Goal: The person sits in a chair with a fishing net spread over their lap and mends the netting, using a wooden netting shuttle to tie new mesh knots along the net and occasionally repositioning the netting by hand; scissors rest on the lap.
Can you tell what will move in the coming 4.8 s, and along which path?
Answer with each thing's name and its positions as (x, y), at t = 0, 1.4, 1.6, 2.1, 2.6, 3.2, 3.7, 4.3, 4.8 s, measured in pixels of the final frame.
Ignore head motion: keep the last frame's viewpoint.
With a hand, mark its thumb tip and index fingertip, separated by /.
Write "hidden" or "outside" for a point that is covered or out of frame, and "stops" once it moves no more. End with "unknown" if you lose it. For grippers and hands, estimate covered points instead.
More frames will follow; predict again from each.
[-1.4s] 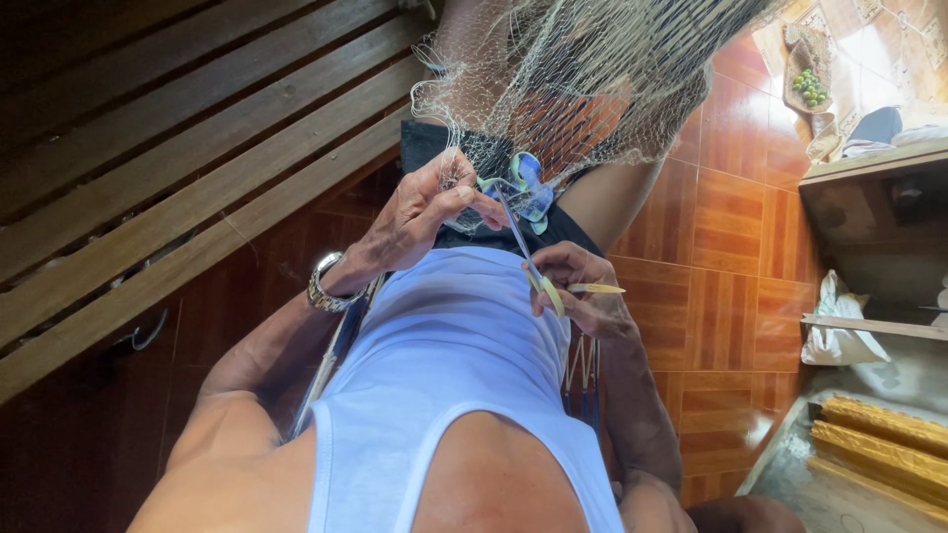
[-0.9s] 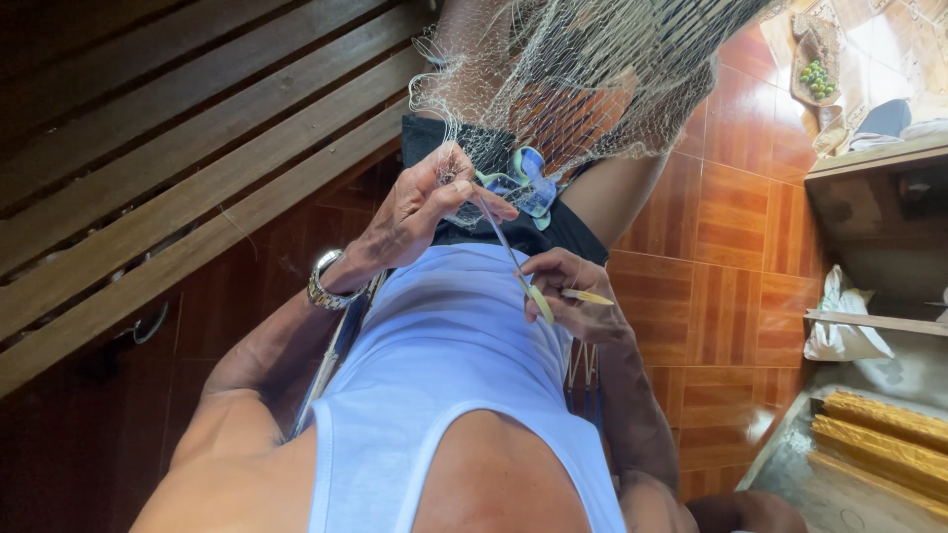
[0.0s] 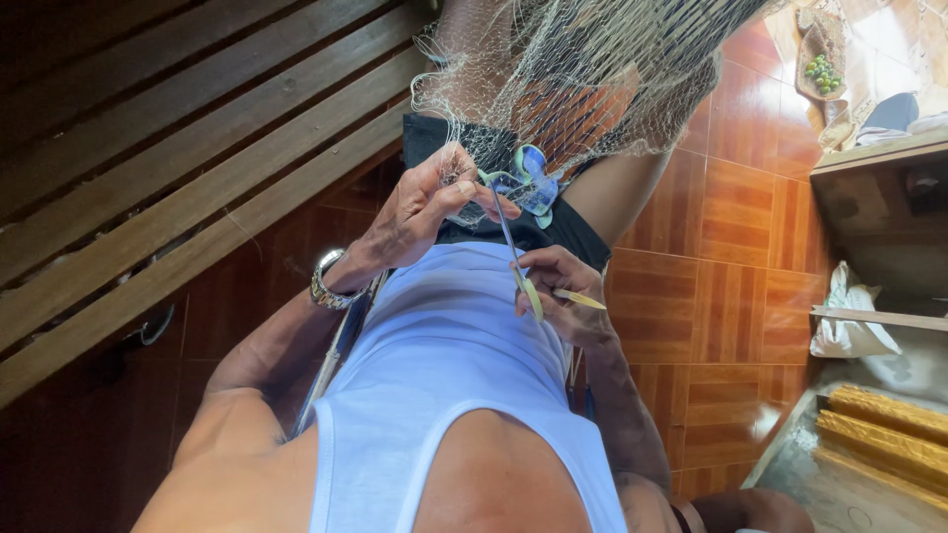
scissors with pale yellow handles: (517, 266) (573, 249) (572, 239) (623, 256) stops
wooden netting shuttle: (578, 299) (583, 268) (603, 258) (621, 201) (620, 234) (625, 240) stops
pale fishing net: (581, 81) (580, 80) (581, 77) (604, 74) (587, 94) (587, 92) (596, 89) (584, 75) (576, 65)
left hand: (481, 186)/(474, 200) (443, 150)/(447, 159) (446, 153)/(452, 160) (451, 155)/(457, 163) (421, 127)/(436, 137) (427, 135)/(443, 147) (459, 140)/(465, 134) (426, 107)/(443, 113) (422, 122)/(438, 128)
right hand: (520, 296)/(516, 261) (590, 269)/(590, 239) (589, 249)/(593, 233) (572, 198)/(548, 155) (573, 203)/(561, 192) (583, 204)/(570, 195) stops

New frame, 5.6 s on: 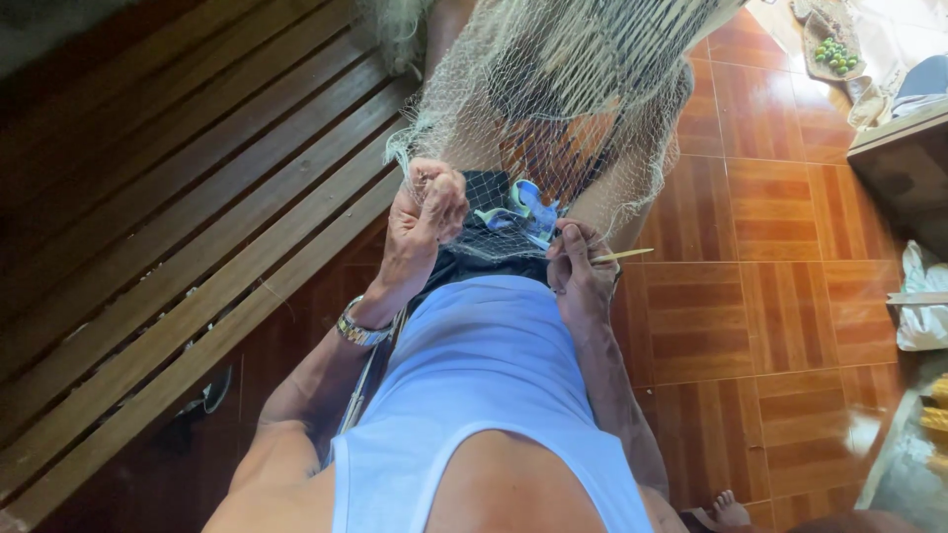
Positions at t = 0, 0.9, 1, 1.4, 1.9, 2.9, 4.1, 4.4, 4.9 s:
wooden netting shuttle: (621, 255) (620, 250) (620, 250) (630, 227) (596, 209) (527, 185) (537, 193) (554, 178) (545, 164)
pale fishing net: (541, 116) (552, 114) (552, 114) (530, 95) (545, 79) (541, 61) (588, 54) stops
left hand: (443, 183)/(451, 188) (440, 192)/(455, 206) (440, 193)/(458, 210) (429, 203)/(458, 222) (445, 202)/(469, 222) (452, 201)/(472, 217) (530, 209)/(514, 204) (538, 191)/(528, 200) (509, 192)/(534, 156)
right hand: (572, 229)/(560, 222) (571, 226)/(557, 220) (571, 227)/(558, 222) (608, 228)/(590, 226) (621, 219)/(606, 202) (564, 182)/(548, 176) (550, 190)/(538, 175) (569, 170)/(555, 157) (600, 181)/(581, 144)

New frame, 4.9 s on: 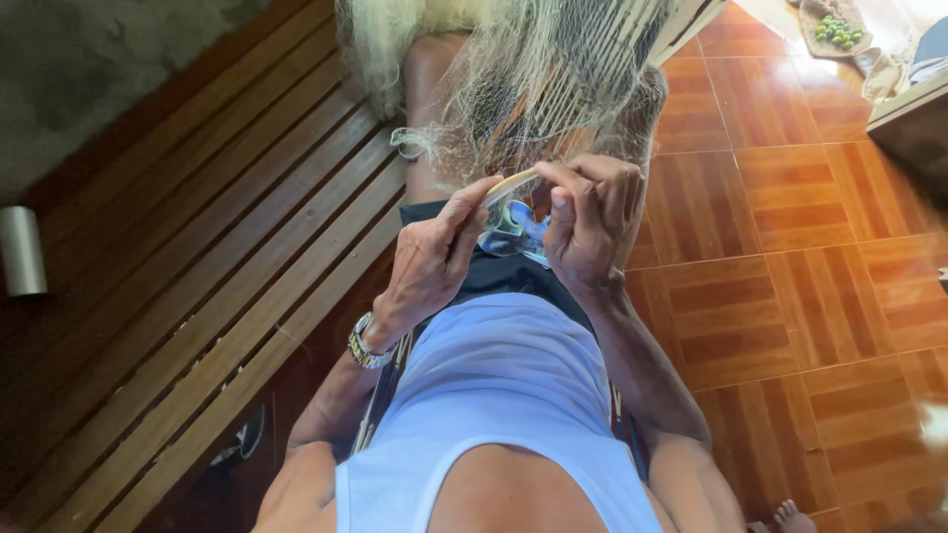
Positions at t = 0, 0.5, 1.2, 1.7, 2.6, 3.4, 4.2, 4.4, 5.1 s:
wooden netting shuttle: (510, 185) (496, 176) (476, 167) (476, 169) (468, 169) (414, 212) (443, 215) (437, 211) (457, 212)
left hand: (482, 215)/(500, 179) (465, 209)/(482, 188) (451, 193)/(466, 180) (452, 193)/(465, 180) (447, 191)/(461, 189) (474, 198)/(451, 223) (480, 196)/(482, 200) (470, 192)/(471, 198) (476, 203)/(482, 206)
right hand: (559, 194)/(540, 162) (590, 195)/(566, 230) (610, 182)/(584, 218) (593, 155)/(592, 140) (533, 142)/(529, 146) (539, 233)/(522, 237) (571, 234)/(554, 235) (573, 235)/(559, 236) (581, 258)/(573, 254)

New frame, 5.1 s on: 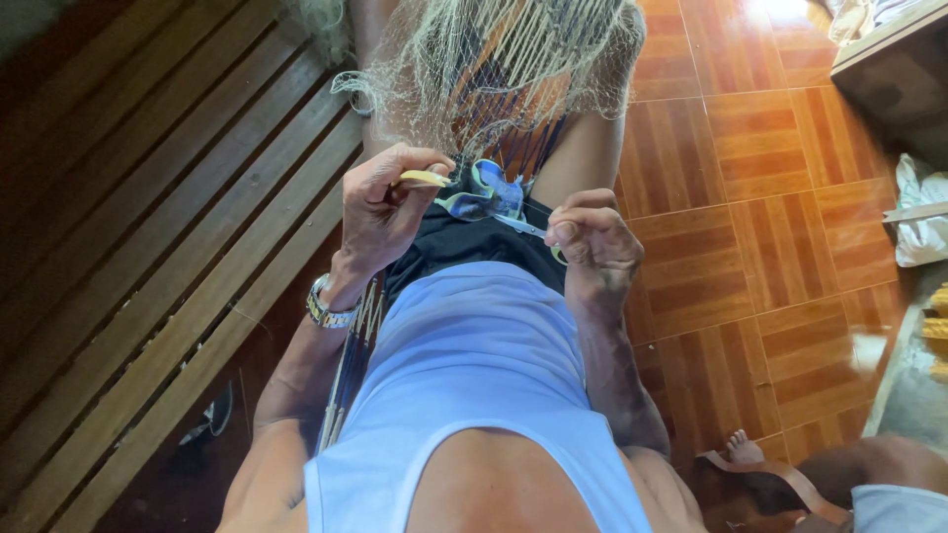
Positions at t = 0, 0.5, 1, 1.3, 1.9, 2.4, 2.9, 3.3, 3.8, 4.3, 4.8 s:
wooden netting shuttle: (422, 178) (413, 167) (392, 148) (378, 140) (387, 139) (438, 218) (429, 232) (421, 235) (439, 244) (428, 217) (448, 254)
left hand: (443, 167)/(450, 171) (435, 159)/(442, 161) (418, 142)/(423, 142) (407, 134)/(413, 137) (410, 139)/(413, 99) (480, 196)/(492, 187) (470, 194)/(480, 196) (459, 194)/(468, 196) (468, 203)/(473, 205) (462, 190)/(472, 200) (459, 203)/(465, 202)
right hand: (561, 226)/(552, 221) (555, 201)/(541, 202) (546, 200)/(532, 198) (546, 199)/(530, 194) (534, 229)/(531, 228) (488, 222)/(485, 221) (485, 192)/(482, 193) (501, 166)/(486, 168) (478, 176)/(474, 180) (468, 193)/(453, 174) (475, 204)/(476, 200)

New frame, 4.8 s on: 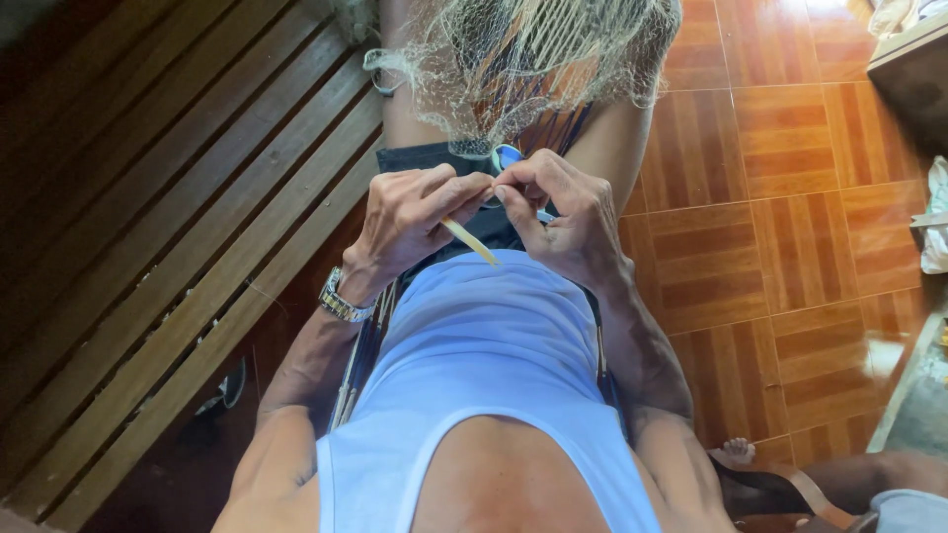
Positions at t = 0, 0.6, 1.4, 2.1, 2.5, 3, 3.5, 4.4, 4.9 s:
wooden netting shuttle: (468, 240) (428, 229) (435, 213) (429, 231) (421, 226) (433, 222) (405, 221) (415, 232) (414, 229)
left hand: (482, 188)/(488, 187) (464, 182)/(476, 188) (486, 190)/(485, 204) (472, 183)/(481, 193) (470, 180)/(479, 186) (489, 196)/(487, 212) (465, 185)/(475, 197) stops
right hand: (498, 189)/(499, 185) (480, 162)/(476, 163) (488, 178)/(476, 176) (509, 158)/(495, 163) (484, 167)/(484, 174) (491, 186)/(479, 188) (502, 192)/(498, 191) (487, 200)/(485, 185) (492, 190)/(494, 186)

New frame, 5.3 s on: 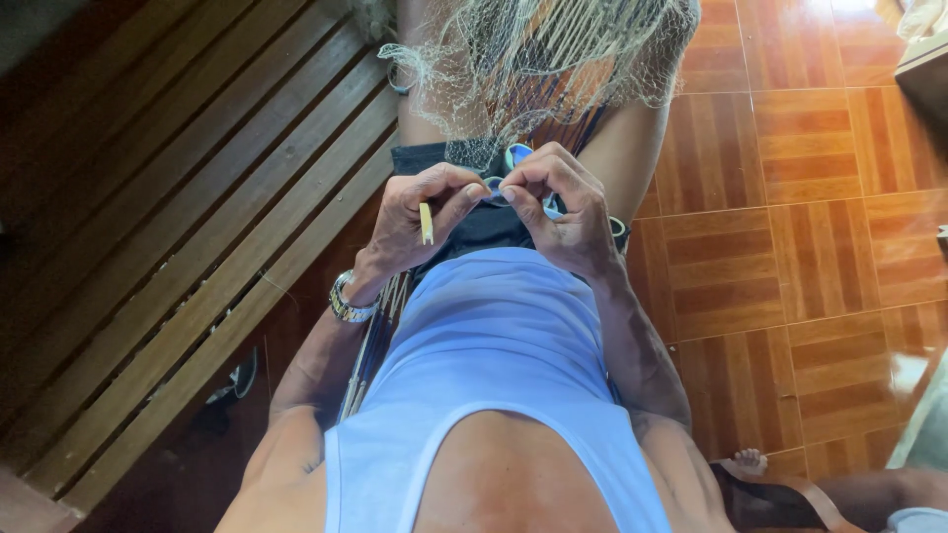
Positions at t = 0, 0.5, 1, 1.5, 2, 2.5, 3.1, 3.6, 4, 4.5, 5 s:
scissors with pale yellow handles: (613, 228) (613, 228) (613, 228) (613, 228) (613, 228) (613, 228) (556, 212) (557, 219) (557, 239) (564, 223) (593, 178)
wooden netting shuttle: (425, 224) (418, 227) (433, 255) (473, 249) (506, 240) (560, 192) (565, 209) (570, 221) (573, 231) (576, 219) (613, 176)
left hand: (480, 182)/(488, 190) (464, 191)/(479, 175) (464, 235)/(486, 233) (488, 227)/(508, 213) (493, 237)/(493, 171) (433, 175)/(440, 179) (486, 204)/(493, 174) (463, 197)/(468, 185) (486, 203)/(488, 193) (324, 176)/(313, 165) (340, 180)/(328, 173)
right hand: (503, 186)/(504, 185) (501, 162)/(503, 164) (543, 125)/(539, 137) (490, 259)/(492, 191) (530, 231)/(515, 232) (553, 198)/(563, 185) (561, 225)/(563, 208) (559, 236)/(574, 224) (561, 246)/(564, 231) (550, 228)/(558, 216) (584, 169)/(584, 160)

